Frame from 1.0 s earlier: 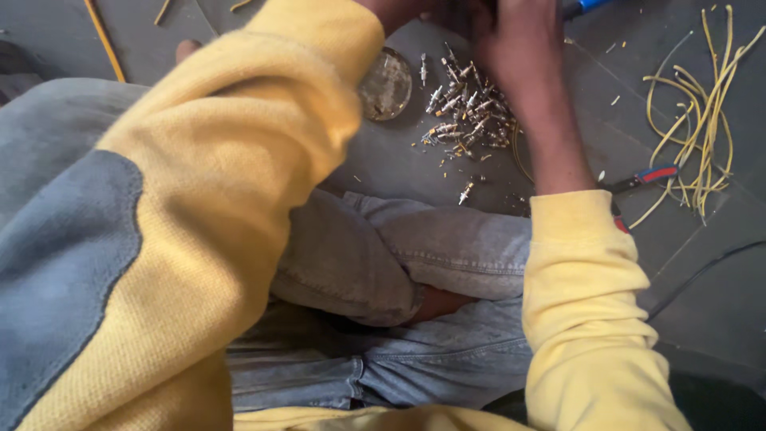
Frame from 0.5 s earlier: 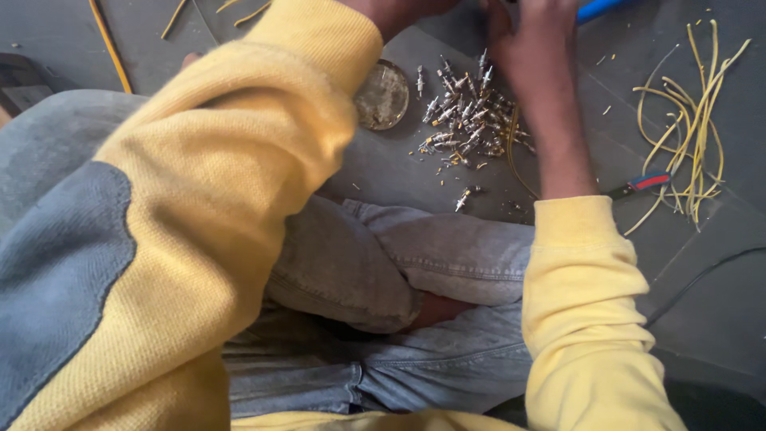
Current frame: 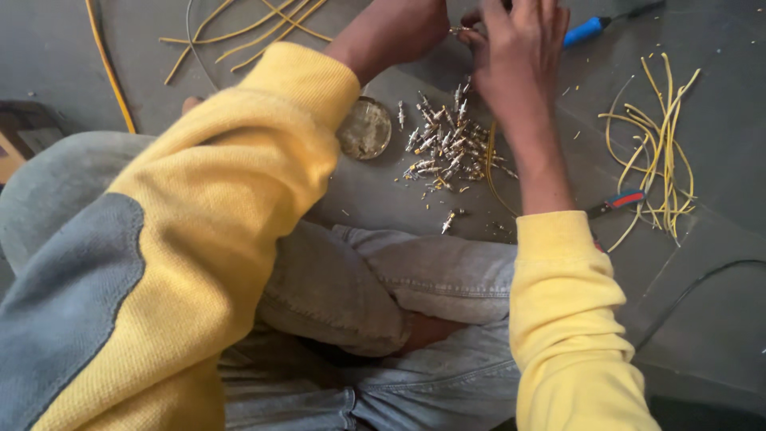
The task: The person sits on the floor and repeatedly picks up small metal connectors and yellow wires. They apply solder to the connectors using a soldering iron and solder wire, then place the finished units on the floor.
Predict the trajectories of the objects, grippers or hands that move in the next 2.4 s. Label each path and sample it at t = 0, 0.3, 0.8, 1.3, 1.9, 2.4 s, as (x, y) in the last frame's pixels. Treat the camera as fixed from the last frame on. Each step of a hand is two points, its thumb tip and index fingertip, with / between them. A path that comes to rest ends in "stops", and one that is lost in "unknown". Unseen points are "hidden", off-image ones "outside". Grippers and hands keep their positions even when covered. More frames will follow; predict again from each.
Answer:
yellow wire piece: (455, 31) (467, 12) (434, 3) (416, 2) outside hidden
left hand: (443, 21)/(432, 25) (450, 9)/(442, 11) outside outside outside outside
right hand: (470, 35)/(476, 20) (498, 18)/outside (423, 34)/(412, 59) (408, 51)/(411, 72) (483, 17)/(470, 29) outside

